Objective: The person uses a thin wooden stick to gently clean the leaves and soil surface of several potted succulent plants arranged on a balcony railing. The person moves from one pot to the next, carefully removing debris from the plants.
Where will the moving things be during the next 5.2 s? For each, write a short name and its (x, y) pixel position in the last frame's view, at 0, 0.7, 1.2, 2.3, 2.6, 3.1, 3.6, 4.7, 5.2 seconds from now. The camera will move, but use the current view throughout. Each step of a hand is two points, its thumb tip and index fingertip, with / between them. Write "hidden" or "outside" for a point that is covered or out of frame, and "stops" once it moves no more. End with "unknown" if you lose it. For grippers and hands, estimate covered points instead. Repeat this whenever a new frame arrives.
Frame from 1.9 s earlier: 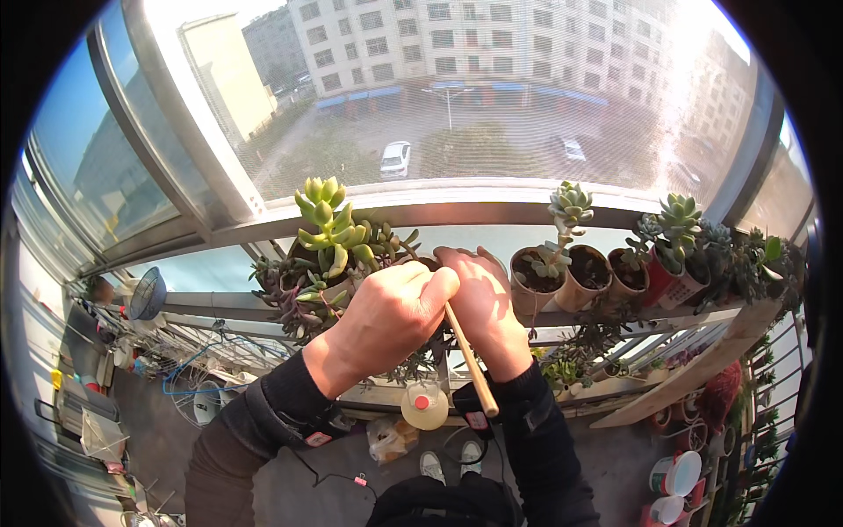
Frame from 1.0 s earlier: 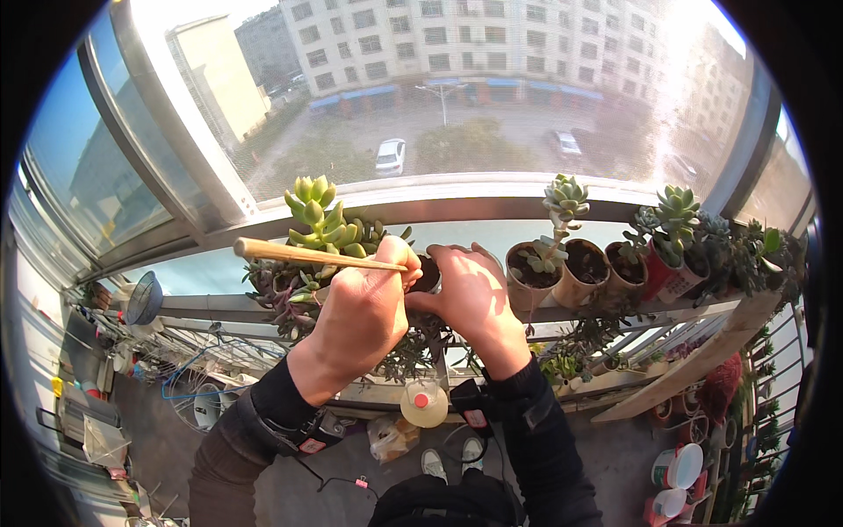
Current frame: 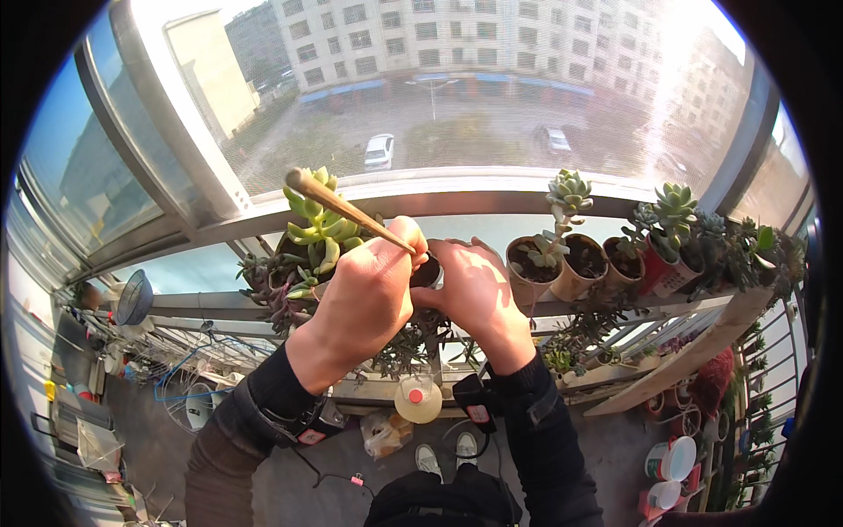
thin wooden stick: (358, 217) (329, 144) (317, 159) (407, 171) (403, 188) (420, 242) (390, 207) (409, 160) (423, 164)
left hand: (406, 255)/(418, 255) (409, 257)/(411, 257) (396, 260)/(400, 252) (496, 229)/(497, 227) (496, 233)/(493, 236) (516, 247)/(516, 250) (463, 226)/(460, 229) (487, 213)/(486, 214) (504, 226)/(502, 228)
right hand: (409, 294)/(432, 264) (407, 292)/(431, 262) (406, 305)/(430, 253) (522, 285)/(558, 221) (518, 286)/(552, 231) stops

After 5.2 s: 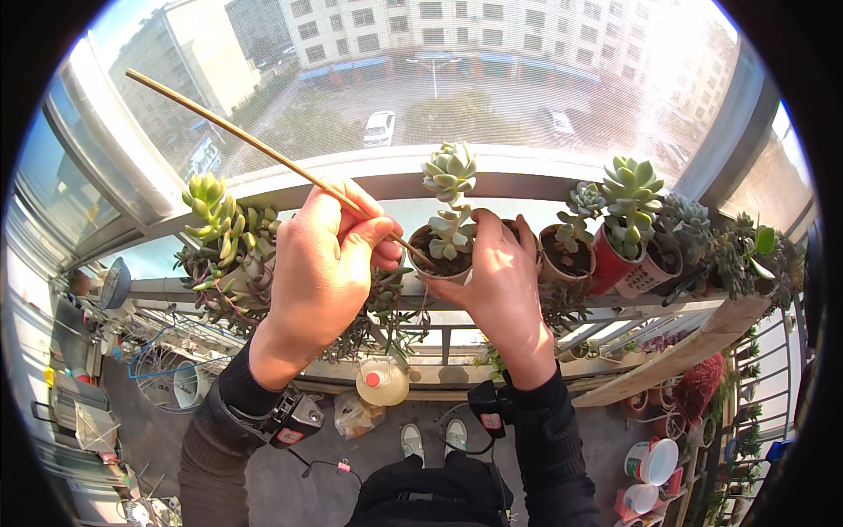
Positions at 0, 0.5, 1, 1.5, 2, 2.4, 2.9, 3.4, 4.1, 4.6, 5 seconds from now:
thin wooden stick: (282, 159) (281, 155) (288, 374) (260, 242) (251, 251) (257, 224) (247, 220) (224, 208) (259, 207) (274, 211) (265, 225)
left hand: (381, 215)/(378, 218) (386, 228)/(382, 230) (383, 289)/(378, 290) (366, 243)/(352, 249) (369, 246)/(354, 256) (370, 233)/(359, 244) (364, 225)/(351, 233) (342, 221)/(332, 230) (378, 215)/(365, 221) (375, 221)/(362, 228) (366, 228)/(353, 235)

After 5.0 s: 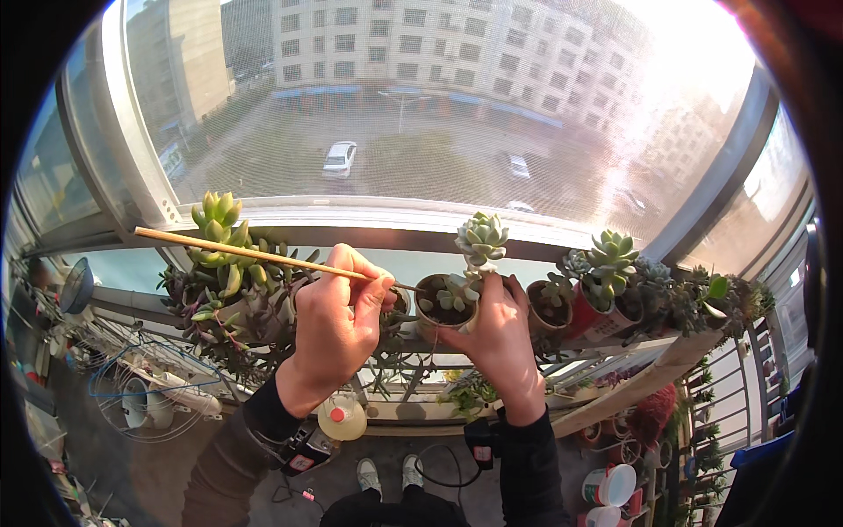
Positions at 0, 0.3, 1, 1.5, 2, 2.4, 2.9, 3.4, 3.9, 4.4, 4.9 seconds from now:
thin wooden stick: (279, 260) (255, 335) (335, 370) (431, 453) (465, 444) (467, 440) (455, 452) (445, 446) (500, 424) (374, 427) (314, 373)
paper cup with tall pale succulent: (447, 302) (445, 303) (431, 301) (426, 301) (427, 300) (426, 299) (426, 300) (425, 300) (422, 299) (423, 299) (429, 300)
left hand: (383, 276)/(370, 281) (382, 313)/(369, 313) (446, 321)/(448, 329) (459, 343)/(467, 345) (459, 359)/(475, 354) (458, 350)/(475, 343) (470, 358)/(480, 361) (444, 357)/(471, 348) (474, 354)/(481, 353) (447, 344)/(443, 348) (407, 330)/(402, 336)
right hand: (434, 327)/(474, 273) (435, 331)/(475, 270) (434, 327)/(452, 282) (432, 331)/(444, 272) (432, 327)/(448, 282) stops

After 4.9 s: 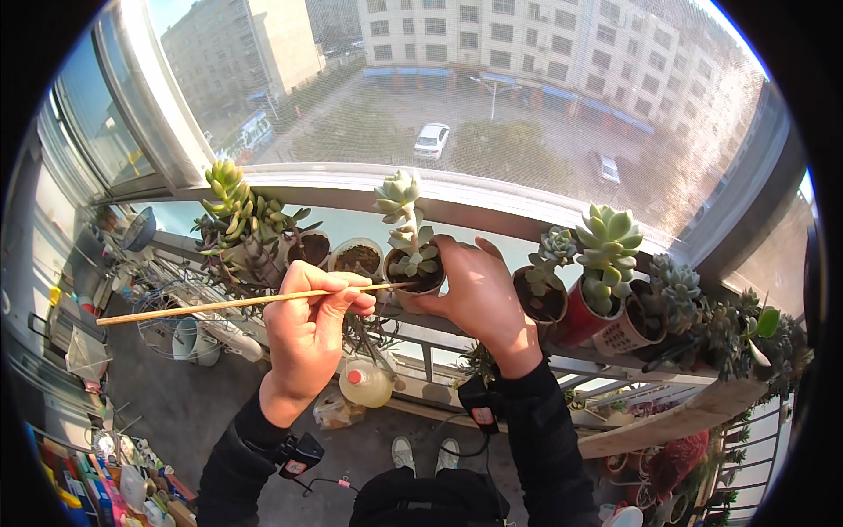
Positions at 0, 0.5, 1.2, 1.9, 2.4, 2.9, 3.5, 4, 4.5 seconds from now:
thin wooden stick: (256, 300) (235, 292) (236, 285) (230, 285) (220, 278) (187, 219) (220, 147) (223, 141) (227, 141)
left hand: (350, 285)/(344, 289) (321, 279)/(312, 282) (331, 279)/(320, 280) (320, 275)/(312, 276) (300, 258)/(290, 262) (257, 207)/(246, 209) (310, 161)/(302, 167) stops

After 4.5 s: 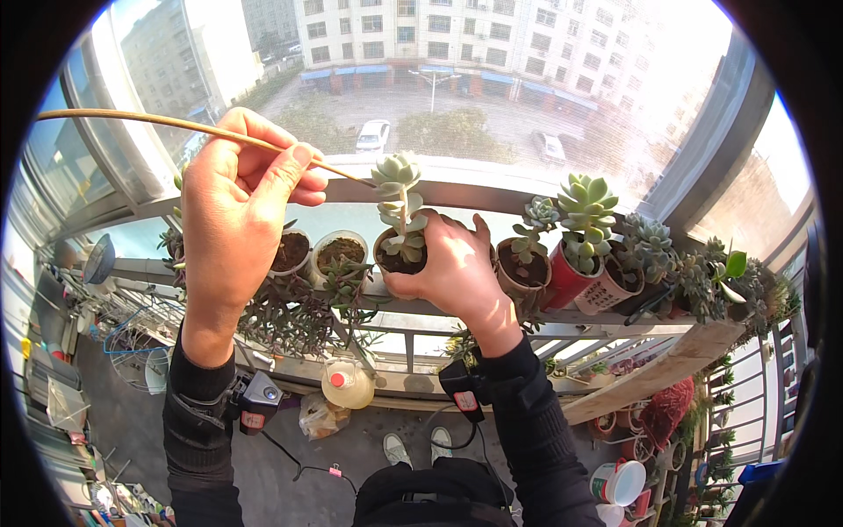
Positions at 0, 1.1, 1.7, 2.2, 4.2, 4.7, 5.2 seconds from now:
thin wooden stick: (211, 130) (190, 173) (181, 208) (183, 221) (206, 264) (206, 266) (223, 269)
left hand: (304, 143)/(294, 152) (267, 173)/(256, 178) (227, 192)/(220, 196) (224, 209)/(220, 210) (264, 250)/(256, 255) (262, 253)/(254, 257) (310, 258)/(302, 263)
right hand: (394, 278)/(418, 233) (390, 282)/(417, 240) (399, 259)/(431, 213) (426, 256)/(459, 232) (401, 222)/(433, 216) (402, 222)/(434, 215) (421, 300)/(423, 290)

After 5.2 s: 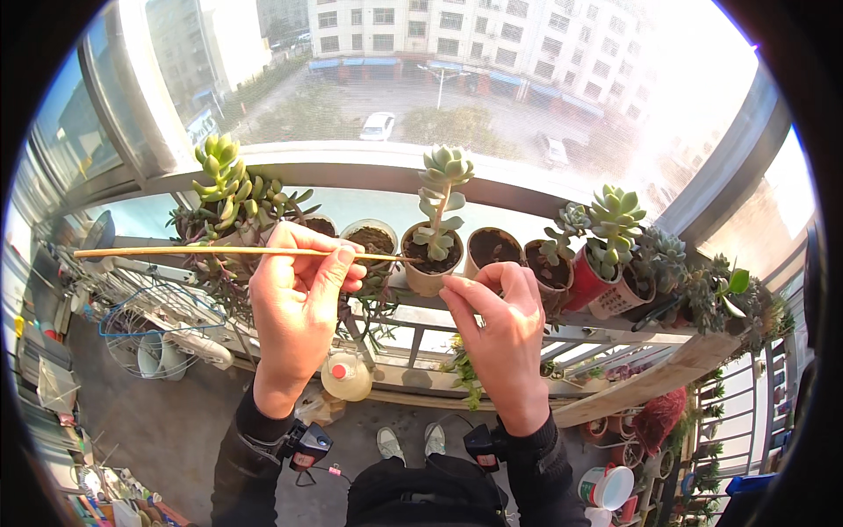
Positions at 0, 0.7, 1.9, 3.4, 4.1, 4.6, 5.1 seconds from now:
thin wooden stick: (248, 250) (246, 236) (267, 225) (249, 257) (264, 306) (243, 258) (257, 234)
left hand: (345, 245)/(335, 250) (356, 235)/(346, 244) (363, 232)/(353, 239) (365, 244)/(360, 244) (377, 258)/(372, 263) (368, 241)/(363, 246) (379, 246)/(379, 246)
right hand: (451, 295)/(454, 285) (442, 293)/(451, 268) (444, 287)/(444, 264) (424, 288)/(429, 264) (431, 284)/(431, 264) (431, 285)/(434, 266) (423, 281)/(432, 266)

